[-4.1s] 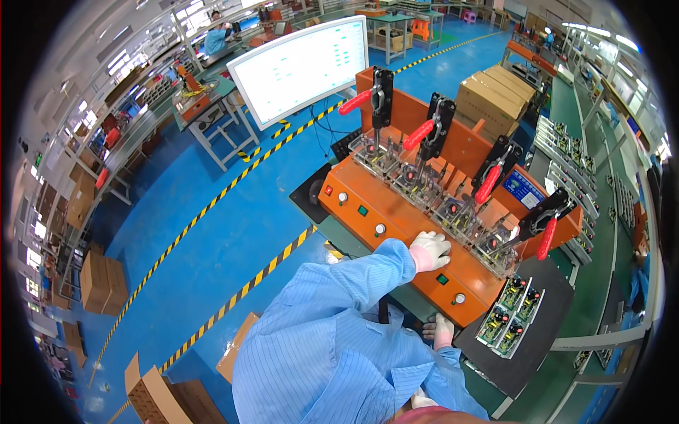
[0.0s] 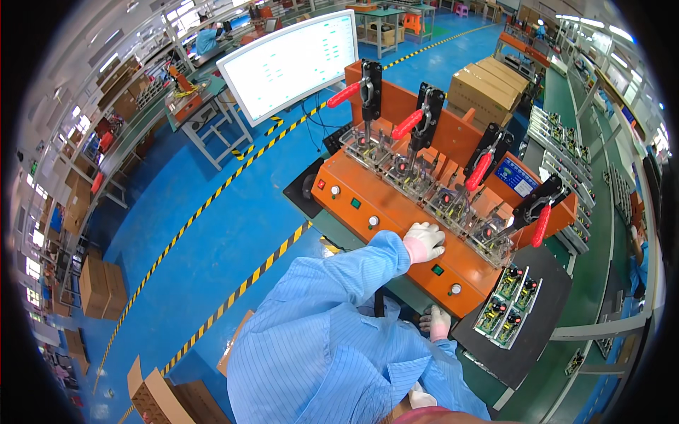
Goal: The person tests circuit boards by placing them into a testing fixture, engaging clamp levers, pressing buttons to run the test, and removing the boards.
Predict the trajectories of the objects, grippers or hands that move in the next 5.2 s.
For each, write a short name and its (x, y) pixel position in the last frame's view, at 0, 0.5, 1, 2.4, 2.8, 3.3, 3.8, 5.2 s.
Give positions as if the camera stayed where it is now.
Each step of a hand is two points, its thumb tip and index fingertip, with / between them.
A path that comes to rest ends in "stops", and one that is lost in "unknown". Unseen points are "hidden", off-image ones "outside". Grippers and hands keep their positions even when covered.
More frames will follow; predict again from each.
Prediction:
toggle clamp lever with red handle: (540, 226) (540, 226) (540, 226) (540, 226) (540, 226) (540, 226) (569, 230) (569, 148)
green circuit board in metal frame: (491, 236) (491, 236) (491, 236) (491, 236) (491, 236) (491, 236) (491, 236) (459, 334)
right hand: (437, 307)/(428, 313) (436, 308)/(427, 313) (436, 307)/(427, 313) (436, 308)/(427, 314) (436, 309)/(428, 315) (479, 281)/(490, 270) (561, 195)/(572, 190) (452, 338)/(447, 329)

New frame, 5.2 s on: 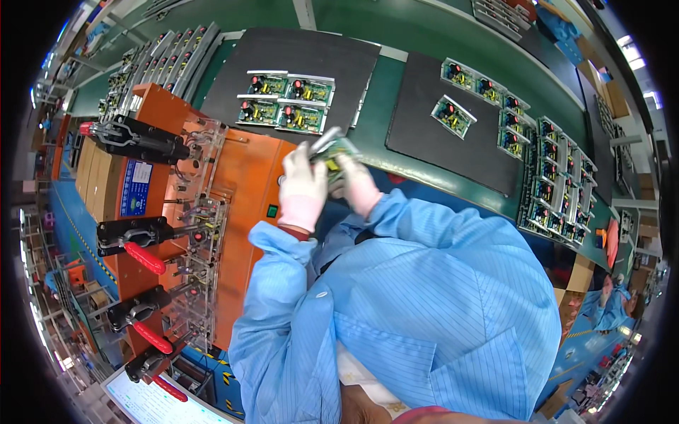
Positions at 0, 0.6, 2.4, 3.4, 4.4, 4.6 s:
green circuit board in metal frame: (333, 153) (442, 135) stops
green circuit board in metal frame: (310, 90) (310, 90) (232, 162) hidden hidden hidden
left hand: (315, 167)/(301, 150) (336, 195)/(333, 186) (270, 160)/(245, 157) unknown
right hand: (340, 156)/(333, 162) (407, 128)/(397, 140) unknown

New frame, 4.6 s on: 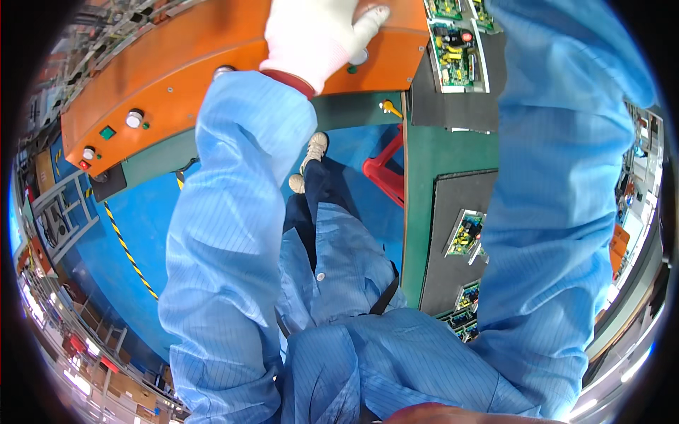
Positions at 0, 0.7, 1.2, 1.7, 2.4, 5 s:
left hand: (367, 15)/outside (382, 45)/outside (369, 63)/(364, 4) (296, 35)/(314, 0) (335, 53)/(347, 18) (330, 48)/(345, 21)

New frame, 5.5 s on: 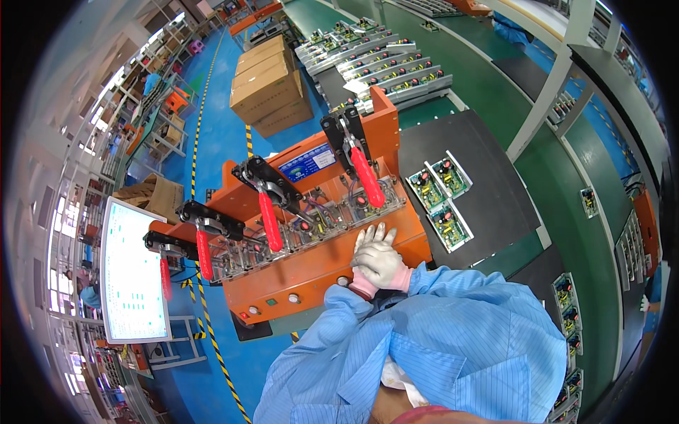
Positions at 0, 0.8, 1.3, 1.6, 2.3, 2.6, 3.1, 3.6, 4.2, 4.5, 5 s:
left hand: (390, 241)/(391, 224) (393, 240)/(390, 223) (395, 234)/(390, 217) (397, 244)/(394, 226) (401, 249)/(402, 231) (404, 251)/(405, 233) (407, 251)/(408, 232) (407, 256)/(409, 238) (406, 248)/(405, 231) (380, 265)/(375, 244) (386, 263)/(363, 233)

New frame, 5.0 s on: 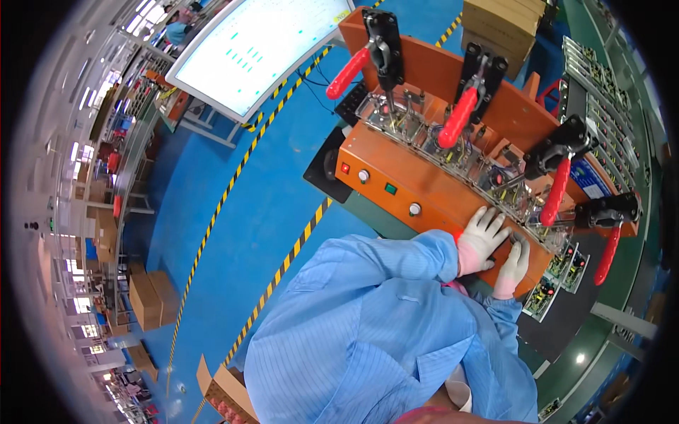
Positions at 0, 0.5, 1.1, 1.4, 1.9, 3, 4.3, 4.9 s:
left hand: (491, 263)/(507, 227) (487, 259)/(503, 231) (492, 257)/(498, 238) (491, 254)/(497, 241) (487, 236)/(482, 232) (483, 228)/(468, 229) (493, 223)/(479, 226) (382, 168)/(380, 161)
right hand: (514, 245)/(513, 235) (515, 243)/(516, 234) (523, 245)/(523, 236) (524, 246)/(527, 238) (509, 236)/(510, 228) (507, 234)/(510, 228) (504, 219)/(499, 213) (453, 184)/(459, 167)

